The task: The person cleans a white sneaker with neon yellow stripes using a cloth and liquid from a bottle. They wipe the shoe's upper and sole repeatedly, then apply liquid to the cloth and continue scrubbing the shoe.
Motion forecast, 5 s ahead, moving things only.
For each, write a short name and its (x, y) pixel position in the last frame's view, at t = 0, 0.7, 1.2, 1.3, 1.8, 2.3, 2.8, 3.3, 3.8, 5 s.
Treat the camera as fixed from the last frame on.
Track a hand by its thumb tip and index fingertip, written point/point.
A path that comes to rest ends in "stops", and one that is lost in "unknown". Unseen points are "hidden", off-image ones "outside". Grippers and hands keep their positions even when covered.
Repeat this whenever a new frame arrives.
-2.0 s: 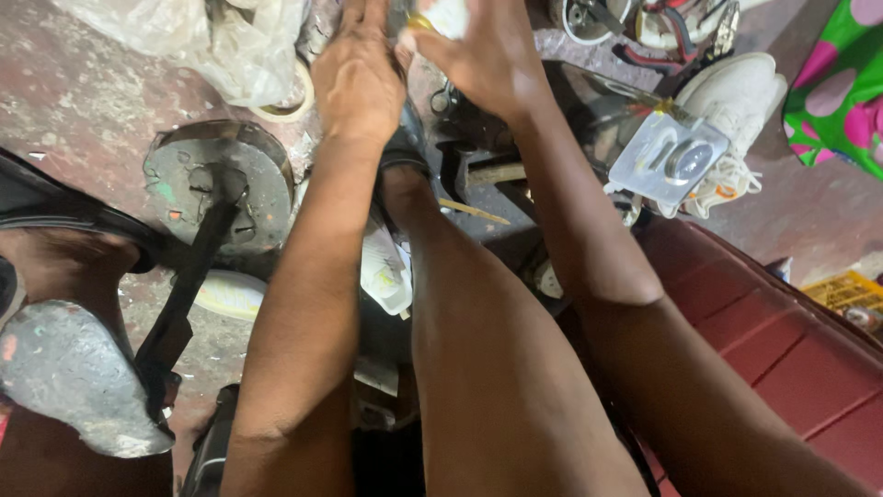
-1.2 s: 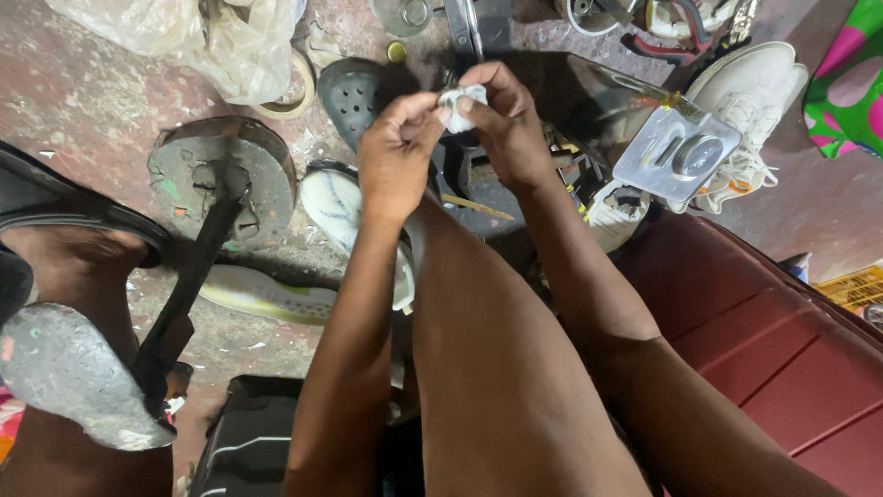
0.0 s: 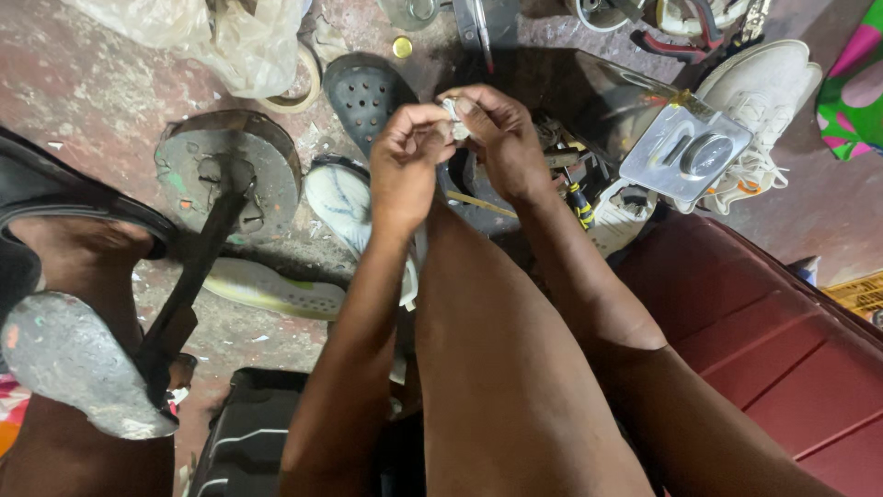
small white cloth: (454, 119) (480, 17) (476, 38) (474, 43) (468, 60) (468, 63) (468, 66) (471, 65) (471, 72) (480, 102)
clear glass bottle: (410, 11) (415, 18) (420, 57) (417, 67) (410, 99) (411, 103) (412, 104) (413, 104) (416, 109) hidden
left hand: (442, 124)/(445, 115) (440, 27)/outside (429, 89)/(395, 28) (426, 106)/(393, 30) (414, 134)/(387, 59) (418, 144)/(381, 86) (419, 145)/(382, 94) (419, 141)/(390, 73) (424, 148)/(387, 91) unknown
right hand: (459, 108)/(446, 102) (457, 8)/(470, 8) outside/(488, 1) (472, 8)/(476, 14) (451, 32)/(448, 23) (451, 41)/(449, 32) (451, 45)/(446, 40) (453, 42)/(452, 32) (453, 49)/(451, 42) (489, 101)/(492, 97)

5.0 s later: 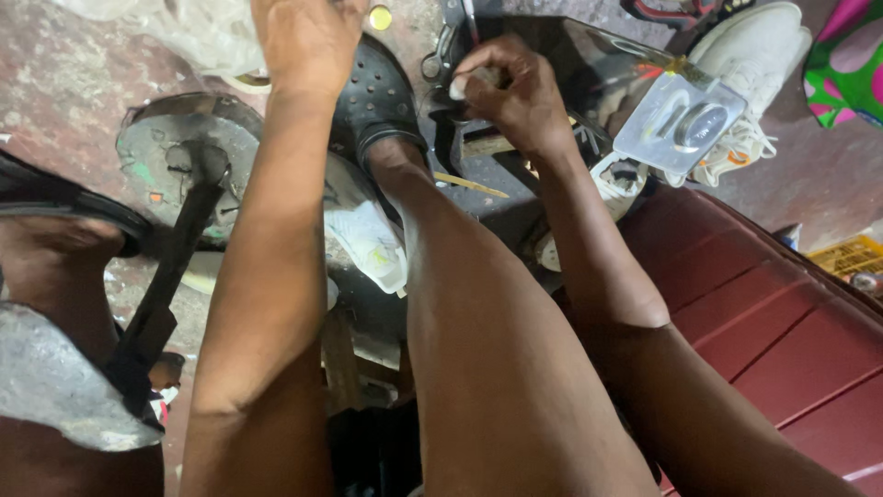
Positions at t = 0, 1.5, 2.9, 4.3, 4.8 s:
white sneaker with neon yellow stripes: (364, 235) (294, 332) outside outside outside
small white cloth: (461, 87) (812, 389) outside outside outside
right hand: (471, 85)/(473, 81) (809, 405)/(843, 362) outside outside outside

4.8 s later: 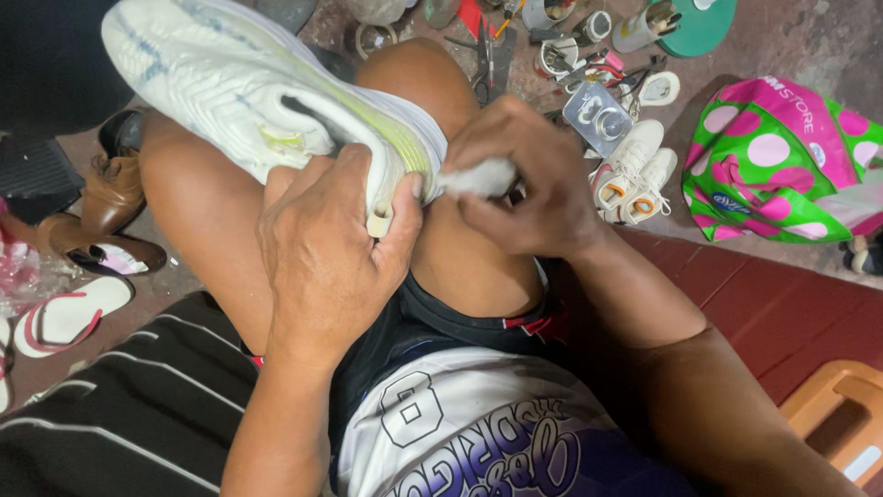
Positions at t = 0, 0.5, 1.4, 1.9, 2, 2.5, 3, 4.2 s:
white sneaker with neon yellow stripes: (276, 99) (245, 93) (282, 107) (275, 115) (271, 109) (283, 122) (269, 122) (280, 138)
small white cloth: (480, 178) (472, 140) (481, 146) (460, 199) (465, 186) (497, 167) (504, 117) (505, 165)
left hand: (416, 181)/(375, 173) (425, 181)/(387, 180) (409, 175)/(369, 162) (409, 156)/(364, 144) (411, 157)/(364, 146) (435, 155)/(383, 116) (445, 161)/(401, 138) (451, 110)/(398, 84)
right hand: (458, 179)/(468, 155) (442, 158)/(462, 132) (448, 149)/(469, 128) (433, 172)/(445, 157) (435, 164)/(447, 147) (466, 163)/(493, 141) (469, 133)/(498, 110) (469, 147)/(501, 125)

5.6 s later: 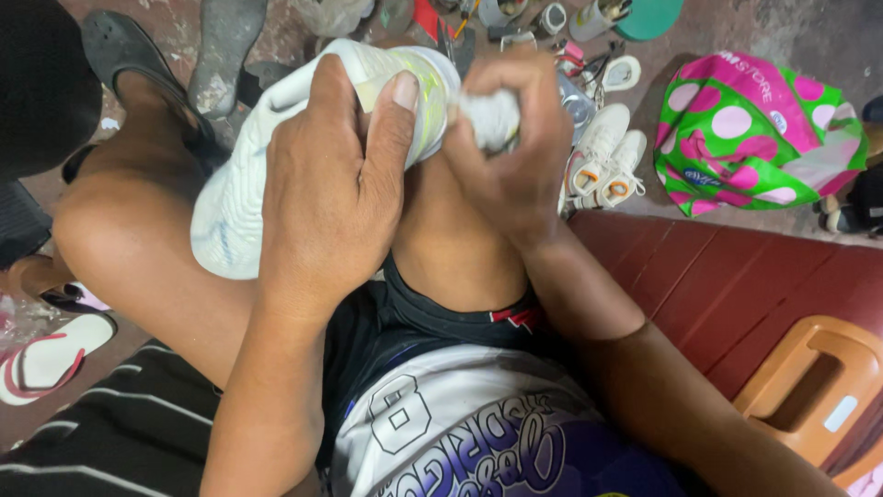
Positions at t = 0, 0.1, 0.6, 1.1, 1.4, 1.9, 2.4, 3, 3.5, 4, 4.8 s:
white sneaker with neon yellow stripes: (283, 138) (282, 144) (272, 152) (281, 158) (300, 154) (301, 181) (269, 199) (257, 218) (351, 171) (350, 160) (351, 162)
small white cloth: (488, 117) (498, 81) (487, 87) (500, 75) (491, 92) (505, 176) (442, 170) (457, 137) (515, 153) (474, 160) (505, 169)
left hand: (409, 94)/(380, 102) (411, 100)/(377, 107) (415, 122)/(371, 95) (423, 147)/(372, 107) (434, 178)/(394, 154) (450, 256)/(421, 224) (439, 276)/(406, 271) (418, 288)/(405, 265) (330, 229)/(362, 213) (330, 178)/(362, 186) (361, 192)/(384, 192)
right hand: (454, 114)/(483, 97) (464, 90)/(497, 67) (452, 102)/(480, 74) (457, 87)/(482, 52) (460, 110)/(483, 82) (474, 183)/(490, 150) (434, 187)/(424, 158) (432, 173)/(442, 140) (472, 163)/(501, 138) (443, 162)/(450, 155) (472, 157)/(485, 140)

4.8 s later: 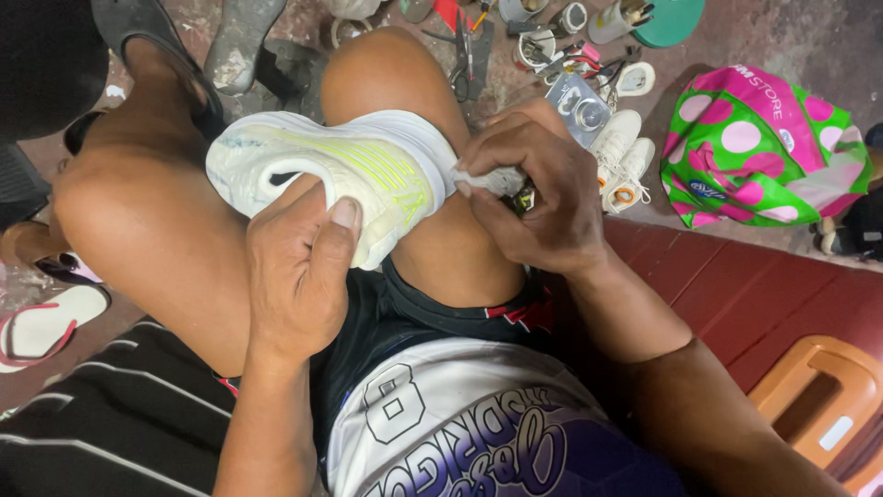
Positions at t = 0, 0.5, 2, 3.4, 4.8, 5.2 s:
white sneaker with neon yellow stripes: (335, 173) (346, 168) (360, 153) (330, 136) (343, 126) (276, 139)
small white cloth: (490, 181) (484, 145) (490, 141) (428, 118) (458, 124) (489, 120)
left hand: (344, 204)/(370, 202) (335, 205)/(364, 197) (295, 171)/(336, 145) (248, 71)/(285, 62) (355, 140)/(348, 107) (391, 235)/(387, 195)
right hand: (458, 168)/(469, 153) (454, 161)/(467, 142) (469, 156)/(483, 144) (400, 115)/(424, 106) (415, 100)/(437, 80) (464, 117)/(501, 84)

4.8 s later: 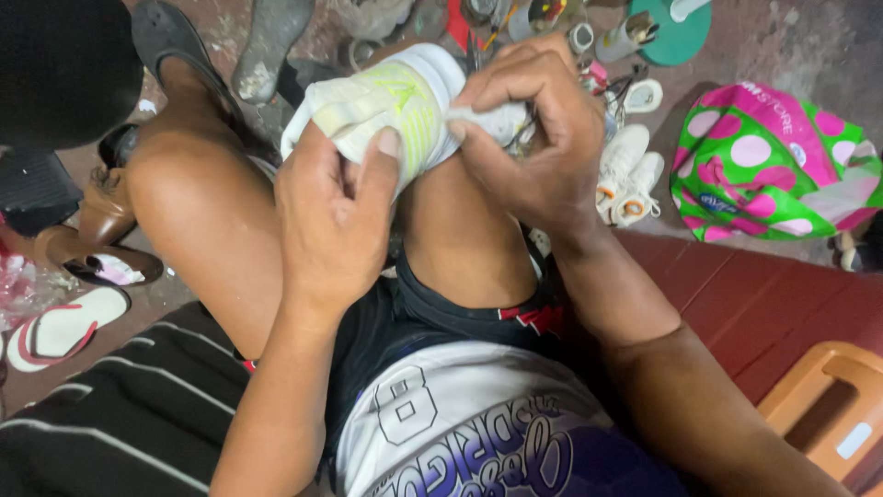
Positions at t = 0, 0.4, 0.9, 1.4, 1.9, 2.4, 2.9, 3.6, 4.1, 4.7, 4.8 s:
white sneaker with neon yellow stripes: (375, 117) (310, 126) (306, 154) (291, 159) (289, 149) (273, 153) (261, 152) (245, 151) (230, 160) (245, 165) (248, 161)
small white cloth: (491, 121) (523, 119) (457, 182) (436, 177) (467, 189) (420, 201) (397, 168) (365, 121) (369, 143) (432, 183) (414, 157)
left hand: (387, 131)/(381, 100) (414, 229)/(414, 188) (402, 242)/(407, 222) (400, 241)/(401, 218) (397, 255)/(393, 231) (395, 258)/(390, 236) (396, 255)/(386, 241) (400, 251)/(385, 233) (402, 250)/(388, 229) (402, 249)/(399, 215) (405, 249)/(400, 218)
right hand: (450, 95)/(476, 76) (498, 115)/(537, 83) (444, 183)/(467, 184) (432, 170)/(439, 174) (446, 188)/(453, 173) (422, 193)/(420, 189) (377, 172)/(378, 167) (358, 146)/(352, 123) (358, 154)/(348, 134) (407, 184)/(412, 173) (399, 167)/(404, 160)

